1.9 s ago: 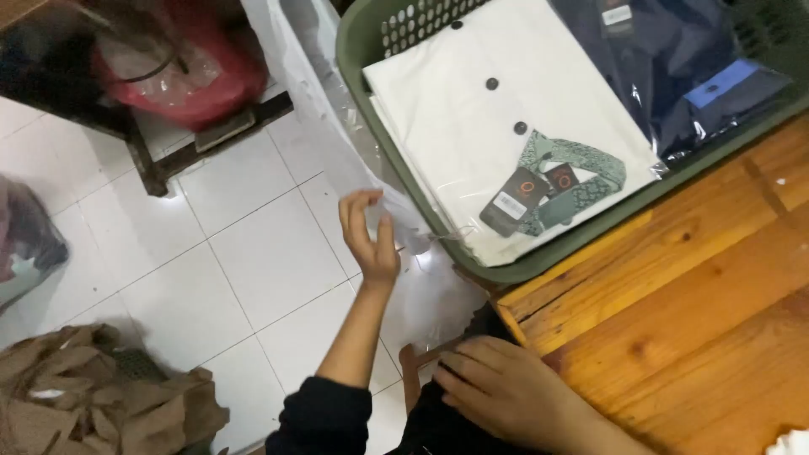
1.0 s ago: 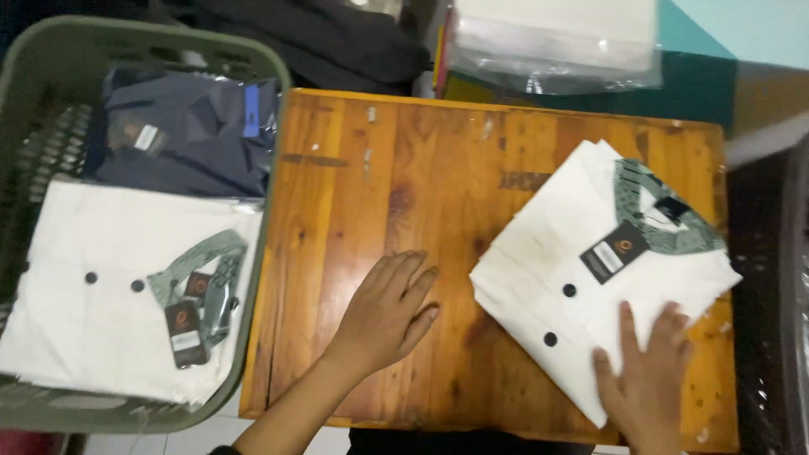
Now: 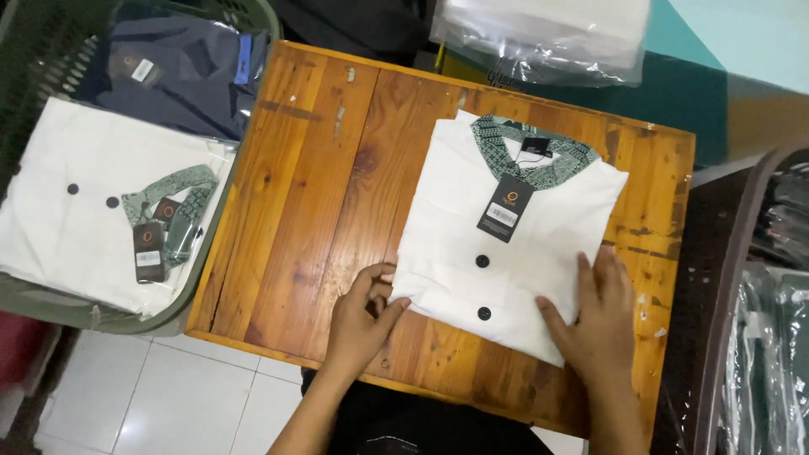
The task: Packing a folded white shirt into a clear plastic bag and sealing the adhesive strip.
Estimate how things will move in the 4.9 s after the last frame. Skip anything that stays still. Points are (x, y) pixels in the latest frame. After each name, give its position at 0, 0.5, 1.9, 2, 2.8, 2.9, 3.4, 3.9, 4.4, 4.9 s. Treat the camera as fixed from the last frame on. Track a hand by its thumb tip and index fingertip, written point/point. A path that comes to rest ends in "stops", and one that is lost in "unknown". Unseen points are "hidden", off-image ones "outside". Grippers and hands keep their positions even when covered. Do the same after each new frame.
folded white shirt with green patterned collar: (508, 233) (508, 241) (502, 236) (503, 236) (501, 239) (502, 239) (502, 237) (500, 248) stops
left hand: (405, 302)/(396, 273) (397, 303)/(391, 276) (427, 290)/(419, 227) (445, 281)/(446, 222) (452, 315)/(475, 275) (452, 314)/(476, 272) (447, 288)/(457, 220) (409, 249)/(393, 189) (446, 147)/(448, 118) (437, 130)/(445, 115)
right hand: (542, 301)/(582, 255) (570, 357)/(601, 334) (526, 304)/(530, 284) (542, 282)/(538, 270) (518, 257)/(508, 242) (503, 277)/(492, 262) (521, 277)/(523, 237) (526, 309)/(555, 272) (542, 103)/(538, 83) (537, 54)/(530, 8)

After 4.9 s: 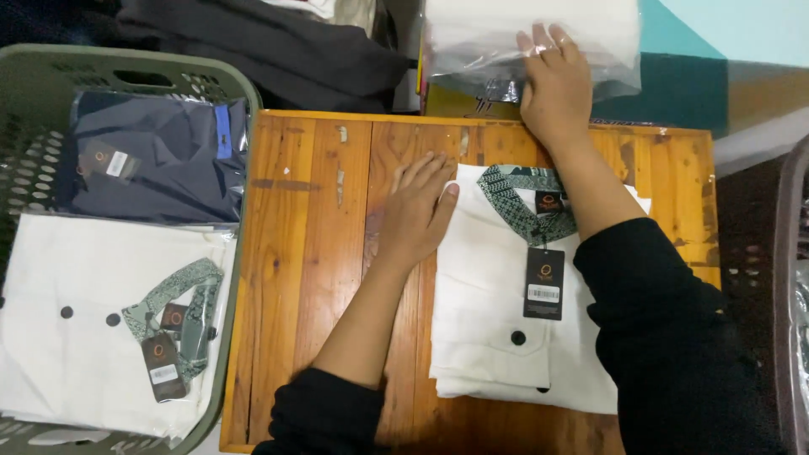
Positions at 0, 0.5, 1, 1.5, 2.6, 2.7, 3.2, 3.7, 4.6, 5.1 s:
clear plastic bag with adhesive strip: hidden (530, 32) (530, 24) (530, 0) (513, 247) (494, 270) (392, 332) (393, 356) (420, 279) (387, 383)
left hand: (454, 186)/(455, 164) (453, 188)/(453, 169) (454, 189)/(454, 173) (457, 188)/(452, 173) (401, 281)/(399, 244) (394, 319)/(382, 275) (325, 328)/(350, 308) (293, 312)/(294, 285) (391, 258)/(372, 191) (455, 294)/(454, 305)
right hand: (533, 79)/(520, 35) (528, 52)/(529, 40) (535, 59)/(548, 37) (521, 80)/(522, 83) (419, 436)/(405, 393) outside/(389, 438) (518, 265)/(535, 210) (520, 270)/(519, 248) outside/(412, 434) outside

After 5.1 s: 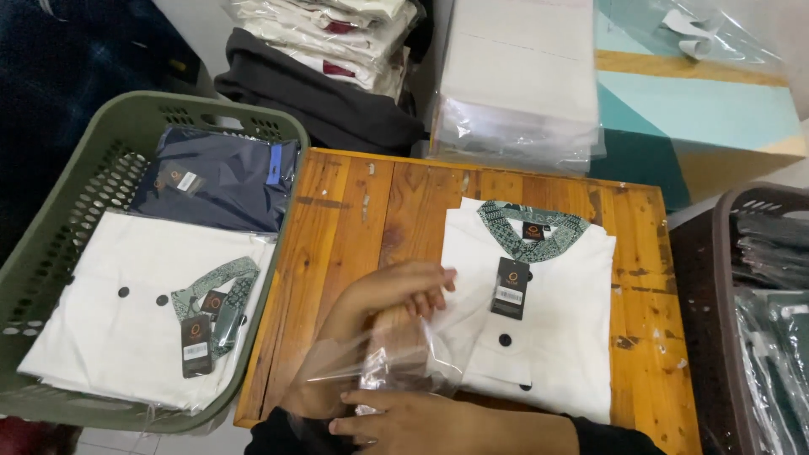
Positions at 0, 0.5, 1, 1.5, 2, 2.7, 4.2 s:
folded white shirt with green patterned collar: (528, 310) (528, 310) (528, 310) (528, 310) (519, 302) (587, 347) (537, 372)
clear plastic bag with adhesive strip: (392, 354) (380, 282) (357, 274) (365, 249) (441, 296) (358, 245) (361, 269)
left hand: (453, 275)/(452, 294) (346, 241)/(304, 195) (323, 281)/(244, 263) (446, 331)/(433, 279) (428, 278)/(422, 263) (317, 268)/(332, 233) (315, 282)/(339, 269)
right hand: (375, 449)/(365, 450) (384, 428)/(389, 418) (469, 318)/(454, 311) (546, 276)/(577, 252) (576, 265)/(596, 261) (587, 283)/(618, 287) (440, 294)/(430, 267)

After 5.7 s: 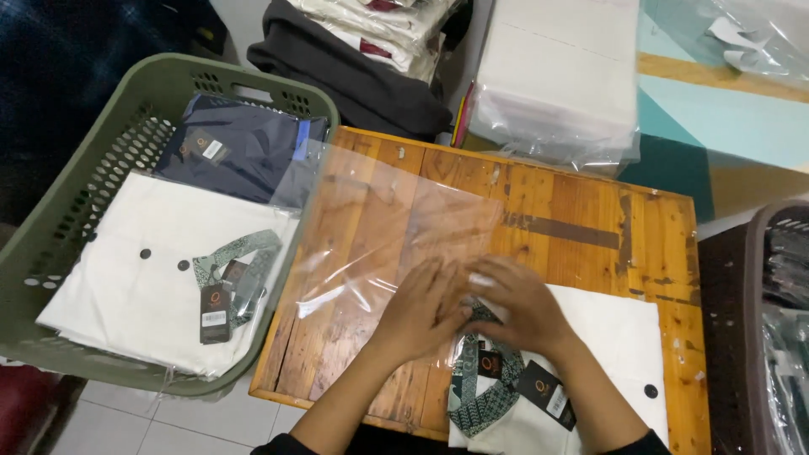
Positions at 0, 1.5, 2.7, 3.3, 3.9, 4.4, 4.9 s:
folded white shirt with green patterned collar: (559, 373) (541, 367) (546, 322) (549, 324) (544, 324) (530, 319) (518, 307)
clear plastic bag with adhesive strip: (386, 240) (404, 235) (411, 217) (417, 214) (412, 214) (410, 219) (411, 223)
left hand: (468, 319)/(456, 267) (452, 311)/(471, 282) (429, 314)/(428, 301) (416, 335)/(415, 334) (413, 331)/(414, 331) (427, 343)/(421, 340) (422, 335)/(417, 341)
right hand: (464, 326)/(454, 290) (494, 282)/(520, 254) (467, 394)/(482, 360) (450, 371)/(461, 349) (471, 359)/(475, 336) (431, 348)/(438, 334) (423, 350)/(416, 310)

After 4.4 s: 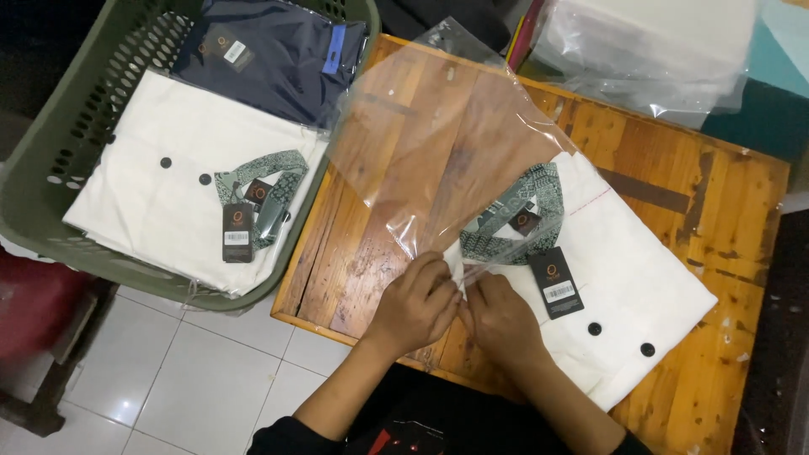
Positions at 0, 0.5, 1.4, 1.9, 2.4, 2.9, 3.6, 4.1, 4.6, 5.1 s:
folded white shirt with green patterned collar: (579, 281) (573, 268) (561, 283) (576, 288) (549, 320) (545, 315) (546, 314) (550, 314) (545, 321) (549, 315)
clear plastic bag with adhesive strip: (455, 154) (456, 158) (524, 167) (574, 170) (621, 218) (612, 208) (609, 206) (589, 232) (567, 264) (577, 257)
left hand: (459, 291)/(452, 288) (454, 283)/(447, 287) (465, 293)/(454, 272) (478, 237)/(468, 244) (491, 225)/(480, 221) (478, 226)/(475, 222) (489, 217)/(469, 224) (460, 277)/(440, 291) (441, 328)/(428, 345) (451, 344)/(446, 287)
right hand: (459, 296)/(468, 282) (452, 298)/(450, 256) (618, 171)/(611, 169) (675, 246)/(665, 236) (643, 337)/(638, 325) (654, 319)/(646, 320) (658, 315)/(649, 314) (655, 342)/(644, 345) (632, 384)/(625, 385) (622, 389)/(624, 377)

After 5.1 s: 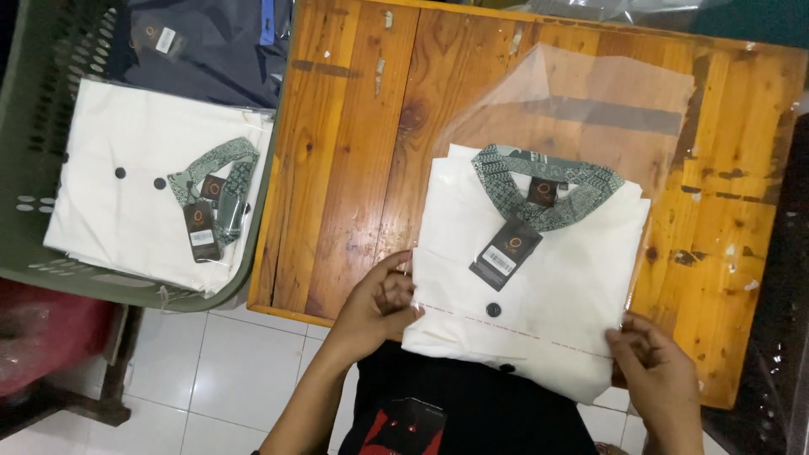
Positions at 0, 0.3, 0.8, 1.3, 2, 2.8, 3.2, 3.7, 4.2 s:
folded white shirt with green patterned collar: (526, 268) (530, 224) (530, 224) (523, 268) (534, 226) (541, 183) (553, 169) (557, 171) (555, 182)
clear plastic bag with adhesive strip: (550, 202) (560, 157) (561, 152) (540, 206) (555, 167) (551, 141) (562, 145) (563, 153) (562, 167)
left hand: (419, 313)/(411, 255) (415, 252)/(413, 217) (412, 239)/(414, 234) (405, 309)/(405, 303) (432, 266)/(433, 225) (415, 246)/(427, 232) (438, 200)/(449, 190) (432, 242)/(440, 228) (456, 271)/(446, 244)
right hand: (613, 334)/(617, 320) (618, 292)/(634, 268) (621, 300)/(613, 297) (632, 371)/(610, 353) (578, 316)/(609, 273) (630, 296)/(631, 270) (630, 251)/(635, 229) (640, 289)/(644, 271) (613, 309)/(627, 289)

